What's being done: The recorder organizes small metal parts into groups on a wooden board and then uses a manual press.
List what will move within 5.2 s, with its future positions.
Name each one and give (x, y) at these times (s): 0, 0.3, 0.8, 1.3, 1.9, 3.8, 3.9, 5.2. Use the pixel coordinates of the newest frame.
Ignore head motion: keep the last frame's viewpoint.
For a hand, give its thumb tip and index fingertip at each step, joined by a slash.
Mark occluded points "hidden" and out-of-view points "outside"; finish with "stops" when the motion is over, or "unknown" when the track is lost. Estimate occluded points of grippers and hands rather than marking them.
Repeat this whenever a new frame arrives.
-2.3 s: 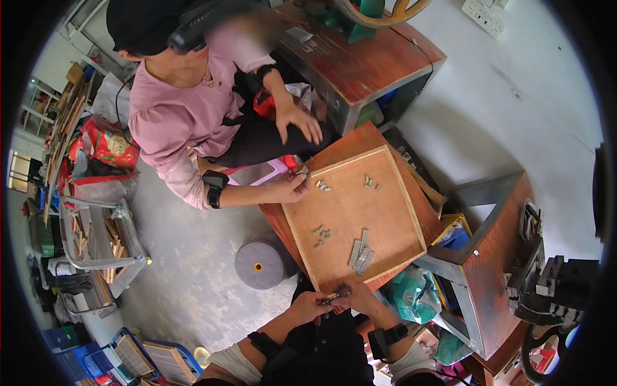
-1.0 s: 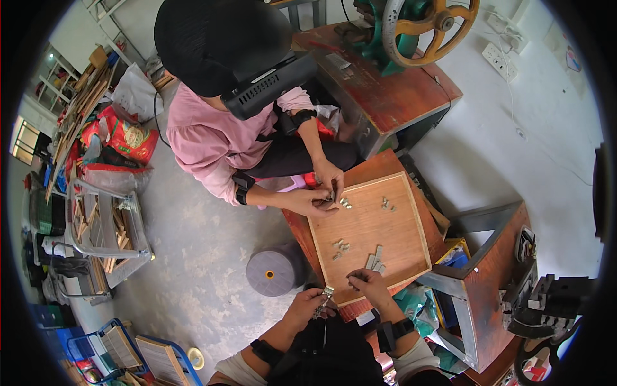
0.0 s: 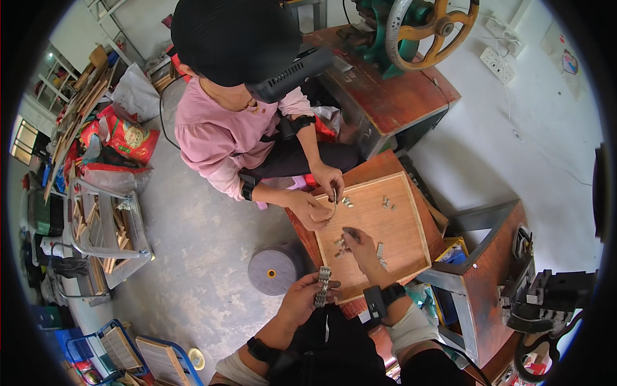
bunch of metal watch bands: (322, 287) (312, 283) (305, 284) (315, 274) (312, 278) (331, 288) (331, 287) (332, 283)
metal watch band segment: hidden hidden hidden (338, 207) (338, 207) (378, 266) (379, 266) (384, 264)
left hand: (322, 285)/(330, 275) (310, 287)/(318, 272) (300, 281)/(309, 272) (312, 276)/(320, 263) (309, 272)/(317, 269) (335, 284)/(336, 283) (334, 284)/(336, 283) (334, 284)/(336, 278)
right hand: (345, 234)/(342, 230) (337, 214)/(343, 208) (333, 211)/(335, 210) (337, 215)/(336, 210) (337, 216)/(335, 212) (385, 263)/(385, 262) stops

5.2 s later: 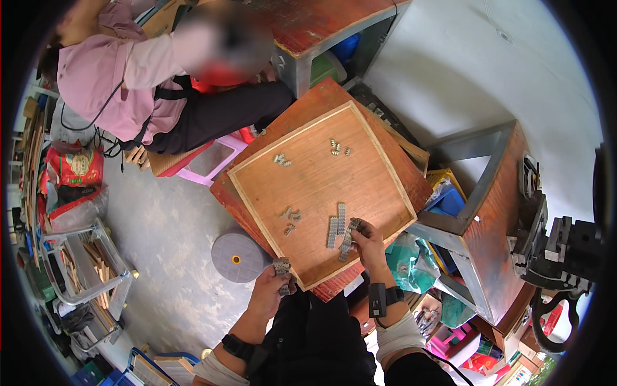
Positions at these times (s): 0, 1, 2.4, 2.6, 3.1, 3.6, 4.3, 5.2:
bunch of metal watch bands: (283, 274) (270, 280) (271, 285) (270, 286) (296, 265) (309, 289) (305, 279) (293, 278)
metal watch band segment: (351, 233) (325, 198) stops
metal watch band segment: (341, 218) (341, 218) (341, 218) (341, 218) (341, 218) (342, 218) (356, 212) (356, 212)
left hand: (286, 276)/(289, 265) (269, 278)/(276, 274) (270, 282)/(277, 278) (267, 282)/(275, 277) (293, 264)/(300, 261) (303, 286)/(310, 279) (299, 277)/(306, 271) (291, 278)/(295, 269)
right hand: (354, 231)/(353, 221) (340, 225)/(343, 216) (351, 190)/(346, 182) (350, 192)/(344, 181) (346, 192)/(335, 182) (349, 212)/(343, 202) (366, 201)/(363, 194) (340, 233)/(339, 222)

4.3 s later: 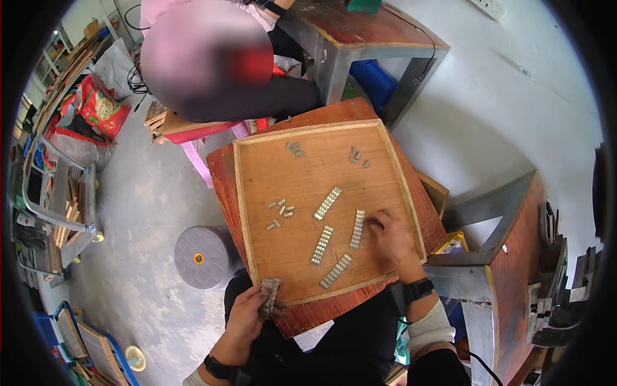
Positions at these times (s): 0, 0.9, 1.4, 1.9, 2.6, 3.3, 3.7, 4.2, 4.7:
bunch of metal watch bands: (269, 295) (255, 288) (263, 292) (270, 295) (271, 297) (277, 298) (277, 293) (278, 278) (279, 277)
metal watch band segment: (358, 229) (358, 229) (346, 223) stops
metal watch band segment: (335, 271) (335, 271) (335, 271) (339, 269) (357, 227) (357, 227) (357, 227) (361, 221) (367, 225)
left hand: (263, 290)/(274, 287) (252, 286)/(261, 278) (258, 288)/(267, 283) (271, 298)/(277, 287) (272, 298)/(279, 288) (278, 299)/(284, 290) (280, 292)/(286, 282) (280, 275)/(285, 269) (282, 278)/(288, 271)
right hand: (370, 227)/(369, 218) (331, 254)/(334, 239) (349, 236)/(350, 225) (353, 266)/(351, 259) (378, 223)/(376, 212) (367, 229)/(367, 214) (369, 227)/(377, 208) (360, 225)/(367, 218) (372, 227)/(375, 218)

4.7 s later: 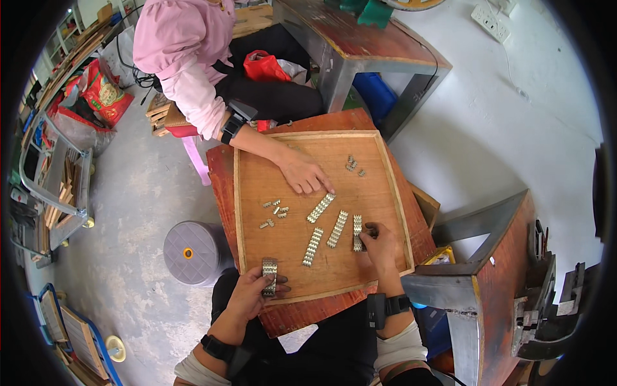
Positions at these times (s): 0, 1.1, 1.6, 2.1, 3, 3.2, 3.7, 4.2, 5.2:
right hand: (363, 234)/(367, 226) (368, 238)/(366, 232) (367, 230)/(361, 219) (368, 229)/(364, 220) (372, 230)/(367, 223) (373, 230)/(369, 222) (372, 248)/(373, 240) (373, 246)/(373, 240) (372, 240)/(371, 233)

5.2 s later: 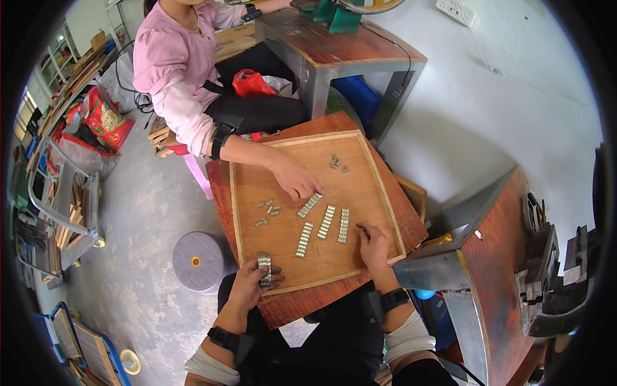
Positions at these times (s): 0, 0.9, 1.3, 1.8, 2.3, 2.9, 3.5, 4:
bunch of metal watch bands: (264, 270) (263, 269) (261, 265) (264, 267) (264, 267) (263, 266) (264, 266) (272, 254)
metal watch band segment: (304, 240) (304, 240) (304, 240) (304, 240) (301, 241) (300, 246) (331, 241) (294, 279)
left hand: (266, 268)/(271, 264) (264, 267)/(271, 262) (262, 262)/(269, 259) (266, 265)/(272, 261) (266, 266)/(273, 262) (266, 268)/(271, 261) (266, 265)/(272, 259) (276, 258)/(280, 251)
right hand: (362, 231)/(360, 225) (325, 229)/(325, 223) (320, 254)/(319, 251) (305, 252)/(313, 245) (305, 256)/(318, 249) (313, 252)/(317, 247) (344, 241)/(343, 234) (309, 275)/(305, 268)

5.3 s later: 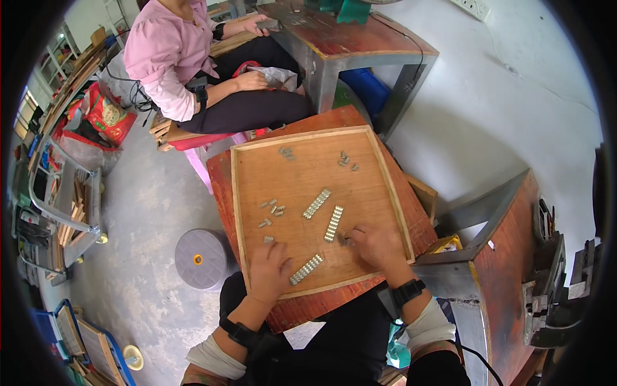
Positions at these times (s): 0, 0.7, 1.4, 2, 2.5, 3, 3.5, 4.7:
metal watch band segment: (347, 238) (320, 269) (319, 294) (319, 308) (318, 310) (326, 302) (329, 312) (311, 285)
left hand: (291, 261)/(283, 243) (321, 273)/(316, 252) (313, 275)/(318, 263) (323, 281)/(330, 279) (326, 283)/(330, 285) (336, 298)/(336, 290) (333, 305)/(329, 298) (299, 290)/(306, 280)
right hand: (354, 244)/(350, 237) (332, 275)/(327, 260) (343, 282)/(340, 269) (336, 282)/(334, 280) (335, 287)/(334, 283) (345, 290)/(342, 286) (346, 299)/(344, 295) (331, 273)/(332, 269)

